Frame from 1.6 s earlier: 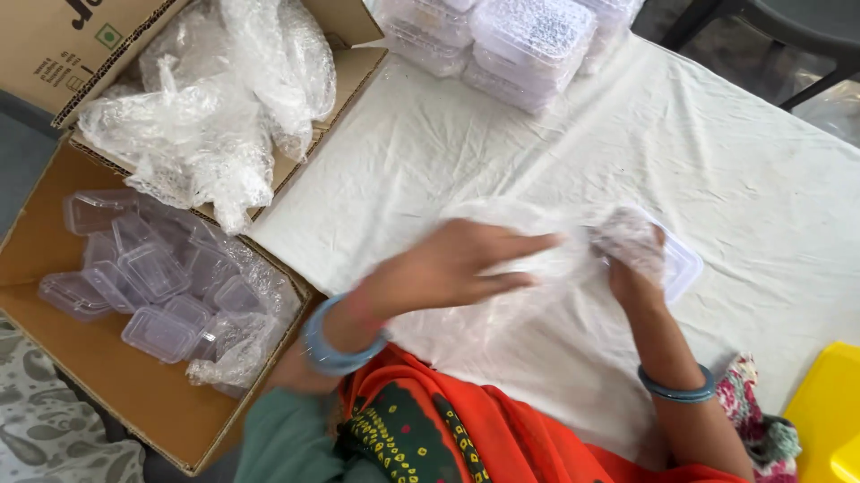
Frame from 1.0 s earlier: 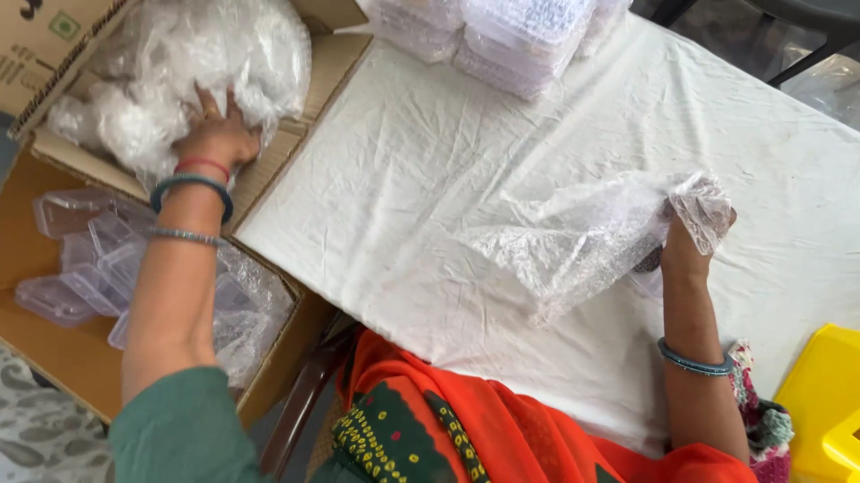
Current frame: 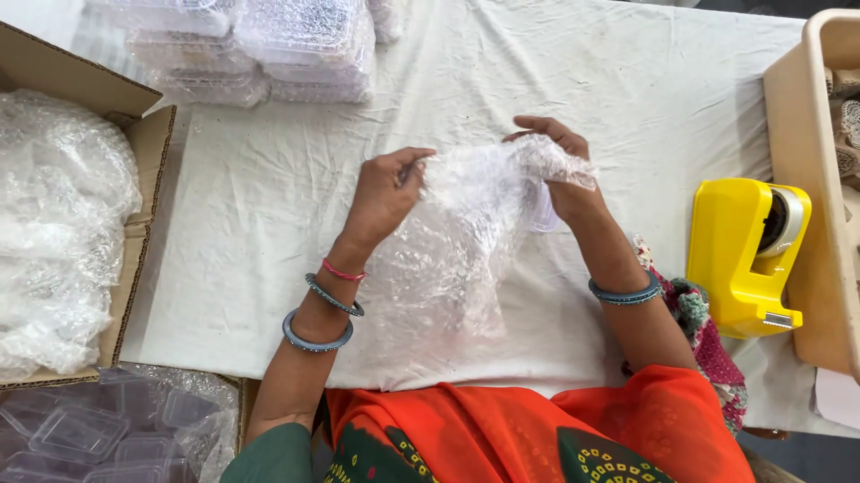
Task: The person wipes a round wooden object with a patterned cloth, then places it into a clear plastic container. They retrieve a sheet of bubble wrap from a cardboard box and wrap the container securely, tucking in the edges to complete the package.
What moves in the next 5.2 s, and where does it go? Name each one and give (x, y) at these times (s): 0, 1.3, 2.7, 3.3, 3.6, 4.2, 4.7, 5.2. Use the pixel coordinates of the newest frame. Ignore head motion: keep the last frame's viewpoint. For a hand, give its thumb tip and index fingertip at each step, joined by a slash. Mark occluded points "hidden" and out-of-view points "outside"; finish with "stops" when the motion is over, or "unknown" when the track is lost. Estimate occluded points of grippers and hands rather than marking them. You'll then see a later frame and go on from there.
bubble wrap sheet: (460, 231) (415, 221) (466, 232) (457, 241) (442, 219) (483, 203) (519, 193) (498, 186)
left hand: (425, 167)/(434, 153) (358, 172)/(371, 179) (429, 276)/(409, 180) (415, 211)/(419, 190) (356, 161)/(367, 157) (405, 149)/(416, 149) (452, 141)/(461, 143) (426, 132)/(428, 142)
right hand: (522, 147)/(514, 124) (526, 141)/(518, 151) (487, 165)/(494, 181) (487, 164)/(504, 182) (511, 183)/(515, 179) (602, 124)/(606, 108) (625, 104)/(639, 86) (496, 202)/(501, 135)

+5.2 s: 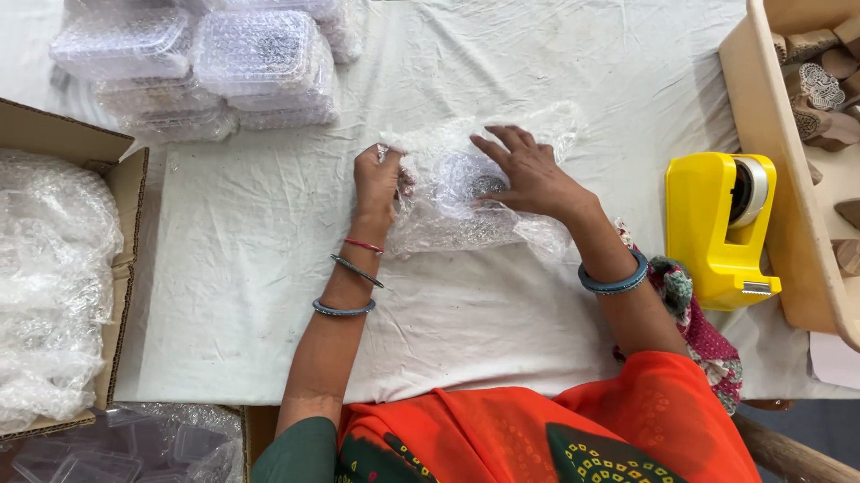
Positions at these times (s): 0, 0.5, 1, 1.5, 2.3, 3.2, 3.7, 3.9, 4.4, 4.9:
bubble wrap sheet: (477, 190) (469, 196) (449, 193) (458, 186) (465, 183) (465, 193) (467, 209) (458, 215) (463, 217) (456, 210)
clear plastic container with round wooden block: (481, 185) (481, 185) (481, 185) (468, 188) (460, 176) (456, 176) (465, 180) (444, 191) stops
left hand: (400, 145)/(404, 155) (400, 178)/(381, 163) (361, 181)/(340, 149) (477, 228)/(474, 168) (447, 243)/(431, 145) (443, 212)/(412, 139) (360, 165)/(400, 178) (358, 187)/(369, 177) (419, 197)/(382, 144) (408, 145)/(408, 137)
right hand: (475, 207)/(473, 140) (470, 223)/(471, 143) (495, 250)/(475, 146) (508, 236)/(481, 144) (517, 168)/(506, 138) (500, 216)/(491, 139) (549, 166)/(532, 162) (564, 126)/(560, 127) (509, 203)/(511, 120) (509, 187)/(504, 104)

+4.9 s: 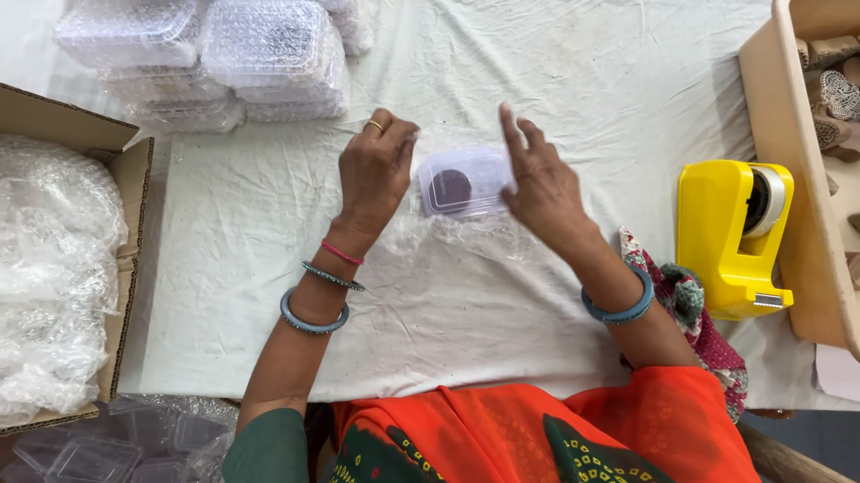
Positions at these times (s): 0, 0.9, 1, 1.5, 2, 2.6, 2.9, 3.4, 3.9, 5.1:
bubble wrap sheet: (460, 208) (425, 217) (423, 217) (424, 203) (432, 208) (468, 201) (465, 190) (459, 185) (474, 180) (465, 176)
left hand: (412, 140)/(413, 132) (412, 193)/(390, 131) (407, 188)/(401, 156) (369, 176)/(378, 175) (404, 162)/(369, 117) (416, 266)/(441, 222) (391, 236)/(418, 205) (373, 194)/(373, 189) (482, 183)/(461, 135) (410, 192)/(398, 164)
right hand: (512, 186)/(511, 102) (419, 149)/(416, 140) (420, 146)/(418, 139) (460, 83)/(458, 96) (421, 145)/(412, 110) (602, 139)/(605, 117) (489, 266)/(484, 238) (526, 195)/(515, 185) (506, 167)/(505, 158) (496, 156)/(510, 153)

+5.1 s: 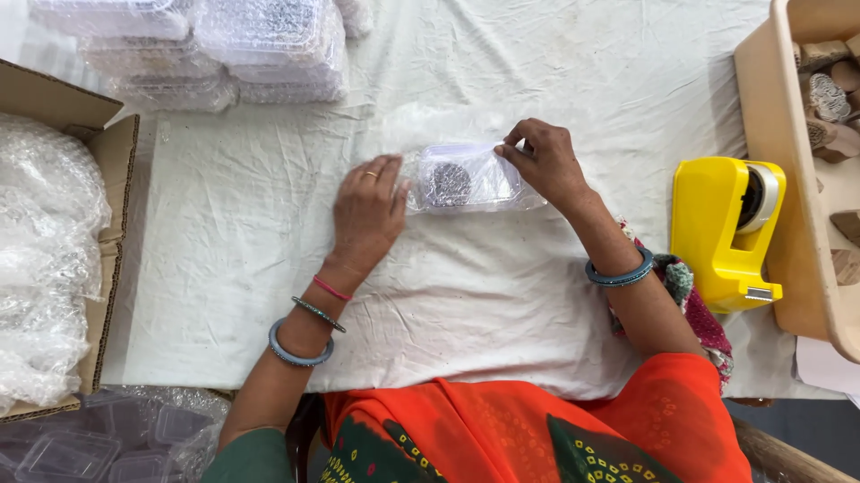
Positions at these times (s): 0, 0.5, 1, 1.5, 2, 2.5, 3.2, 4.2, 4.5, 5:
left hand: (408, 183)/(395, 154) (430, 164)/(421, 159) (426, 186)/(430, 178) (477, 207)/(482, 170) (481, 209)/(479, 178) (479, 210)/(475, 180) (482, 209)/(487, 171) stops
right hand: (496, 149)/(510, 146) (493, 161)/(503, 143) (500, 157)/(505, 151) (516, 160)/(523, 157) (508, 147)/(510, 134) (468, 179)/(466, 139) (480, 147)/(481, 132) (453, 167)/(441, 124) (457, 134)/(453, 121) (461, 113)/(465, 113)

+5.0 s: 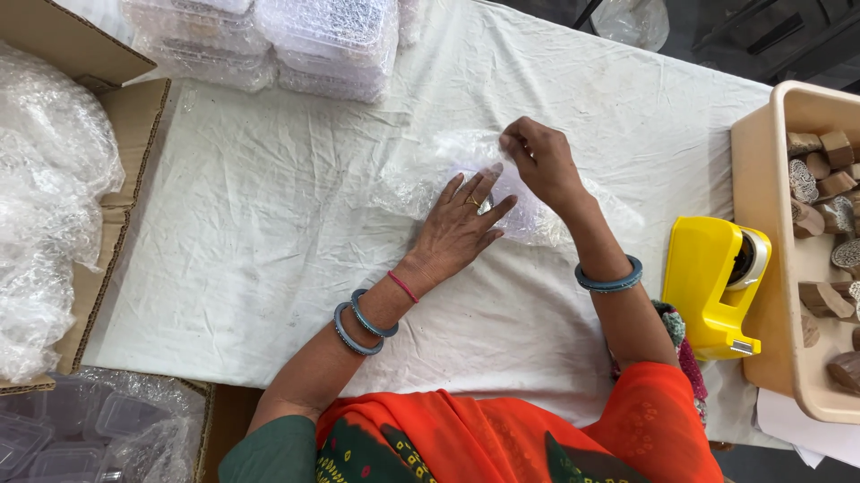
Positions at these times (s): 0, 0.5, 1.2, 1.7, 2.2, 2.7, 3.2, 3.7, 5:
bubble wrap sheet: (490, 188) (492, 193) (473, 172) (477, 172) (489, 202) stops
left hand: (502, 232)/(516, 195) (501, 232)/(515, 194) (501, 232)/(515, 195) (501, 231)/(514, 194) (502, 229)/(514, 195) (497, 228)/(495, 197) (499, 233)/(509, 201) (497, 233)/(504, 191) (434, 154)/(465, 144)
right hand: (500, 141)/(503, 142) (492, 144)/(500, 151) (479, 116)/(472, 107) (507, 60)/(497, 81) (530, 155)/(524, 146) (484, 208)/(480, 181) (503, 147)/(504, 145) (495, 153)/(499, 148) (566, 199)/(568, 186)

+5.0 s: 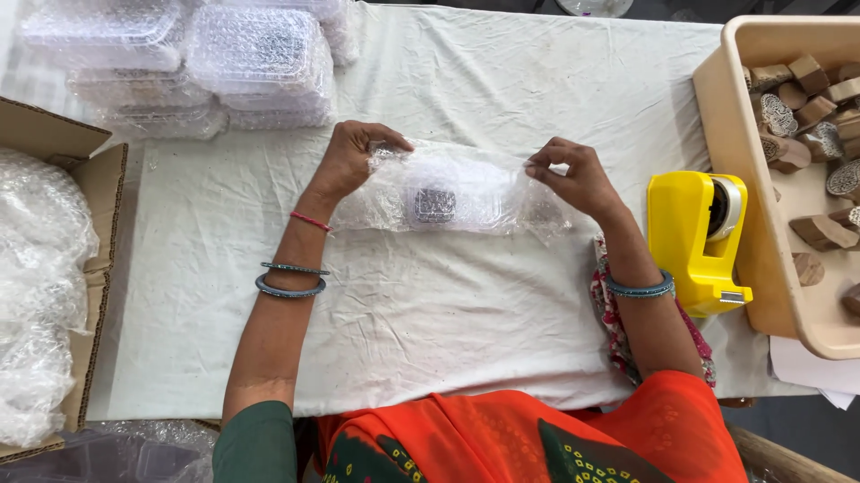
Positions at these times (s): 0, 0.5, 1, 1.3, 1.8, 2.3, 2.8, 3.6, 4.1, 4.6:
clear plastic container with round wooden block: (454, 199) (454, 199) (454, 199) (454, 199) (454, 199) (454, 199) (454, 199) (454, 199) (454, 199) (471, 189)
left hand: (385, 157)/(410, 142) (364, 157)/(386, 158) (358, 148)/(382, 147) (447, 176)/(430, 129) (437, 190)/(420, 141) (416, 150)/(405, 147) (405, 162)/(405, 141) (439, 186)/(445, 167) (477, 230)/(477, 189) (480, 233)/(474, 180)
right hand: (526, 174)/(526, 161) (533, 168)/(524, 153) (459, 179)/(462, 156) (466, 158)/(470, 156) (476, 180)/(477, 147) (471, 182)/(478, 145) (483, 165)/(488, 158) (477, 158)/(489, 146) (476, 149)/(480, 123) (473, 145)/(480, 135)

